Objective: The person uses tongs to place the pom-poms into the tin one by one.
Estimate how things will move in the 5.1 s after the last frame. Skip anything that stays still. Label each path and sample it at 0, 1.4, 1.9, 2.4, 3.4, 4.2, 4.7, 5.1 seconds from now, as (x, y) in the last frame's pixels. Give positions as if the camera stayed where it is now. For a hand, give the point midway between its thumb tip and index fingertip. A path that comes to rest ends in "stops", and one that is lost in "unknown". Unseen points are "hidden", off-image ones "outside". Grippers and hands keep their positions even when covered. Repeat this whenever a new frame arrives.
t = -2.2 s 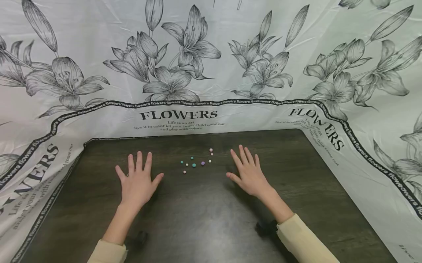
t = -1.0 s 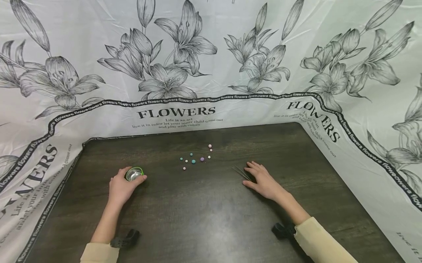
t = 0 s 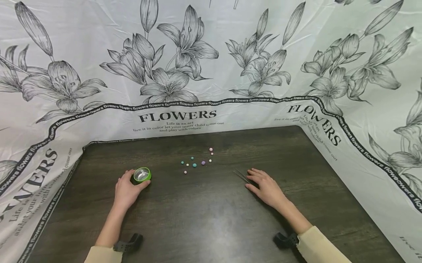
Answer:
small green metal tin: (142, 176) (159, 173) (159, 172) (159, 172) (159, 172) (159, 172) (159, 172) hidden
thin metal tongs: (243, 177) (233, 158) (229, 153) (223, 152) (221, 152) (221, 152) (223, 153) (223, 150)
left hand: (140, 177) (158, 172) (158, 171) unknown
right hand: (244, 182) (237, 163) (231, 156) (224, 155) stops

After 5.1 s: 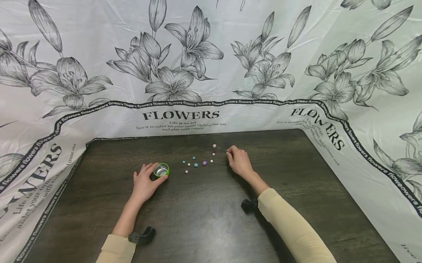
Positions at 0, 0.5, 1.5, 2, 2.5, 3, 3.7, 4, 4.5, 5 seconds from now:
thin metal tongs: (226, 150) (211, 150) (180, 166) (176, 169) (176, 169) (182, 166) (174, 167) (174, 167) stops
large pink pom-pom: (214, 146) (200, 145) (167, 164) (164, 170) (163, 169) (171, 164) (163, 169) (162, 169) (163, 172) (163, 172)
right hand: (225, 153) (212, 153) (181, 169) (177, 172) (177, 172) (183, 167) (174, 170) (174, 170) (174, 170) (178, 167)

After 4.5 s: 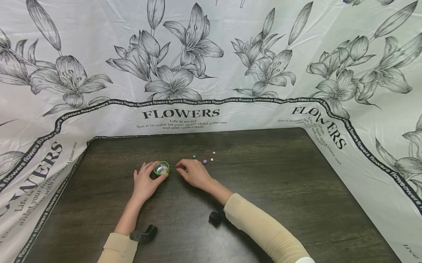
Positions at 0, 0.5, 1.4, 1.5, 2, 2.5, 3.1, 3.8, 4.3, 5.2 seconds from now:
thin metal tongs: (174, 166) (177, 164) (216, 151) (220, 151) (224, 154) (224, 155) (224, 156) (223, 152) (212, 151) (196, 152)
small pink pom-pom: (214, 153) (214, 153) (214, 153) (214, 153) (214, 153) (214, 153) (214, 153) (213, 148) (201, 147) (185, 149)
right hand: (174, 169) (178, 165) (217, 154) (220, 154) (225, 155) (224, 157) (224, 157) (223, 153) (212, 154) (197, 153)

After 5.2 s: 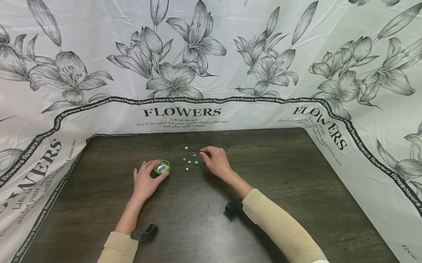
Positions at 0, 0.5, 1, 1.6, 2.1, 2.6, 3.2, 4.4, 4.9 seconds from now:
thin metal tongs: (197, 151) (189, 152) (179, 159) (176, 165) (180, 162) (190, 159) (215, 153) (224, 160) (224, 161)
small pink pom-pom: (186, 148) (177, 149) (168, 157) (164, 167) hidden hidden hidden hidden hidden
right hand: (198, 152) (190, 154) (180, 161) (176, 167) (180, 164) (191, 160) (216, 155) (226, 163) (225, 163)

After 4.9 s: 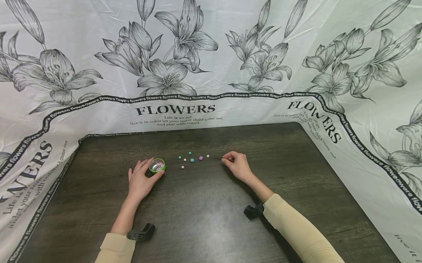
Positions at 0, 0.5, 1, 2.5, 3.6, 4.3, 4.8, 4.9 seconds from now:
thin metal tongs: (219, 158) (219, 158) (219, 158) (205, 153) (178, 157) (171, 162) stops
small cream pom-pom: (208, 156) (208, 156) (208, 157) (194, 151) (165, 157) (158, 164) hidden hidden
right hand: (221, 160) (220, 160) (220, 161) (207, 155) (180, 160) (173, 164) stops

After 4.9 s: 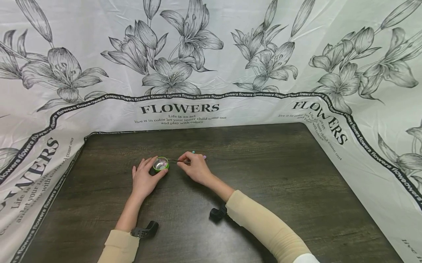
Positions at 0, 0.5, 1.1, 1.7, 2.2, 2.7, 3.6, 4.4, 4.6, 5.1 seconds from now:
thin metal tongs: (175, 161) (177, 160) (193, 154) (211, 155) (215, 157) (215, 158) (214, 158) (215, 155) (217, 152) (206, 149)
purple pom-pom: (205, 157) (205, 157) (205, 157) (205, 157) (205, 157) (205, 157) (205, 157) (205, 154) (206, 150) (195, 147)
right hand: (176, 163) (178, 163) (194, 157) (211, 157) (217, 159) (216, 160) (216, 161) (216, 158) (217, 155) (207, 152)

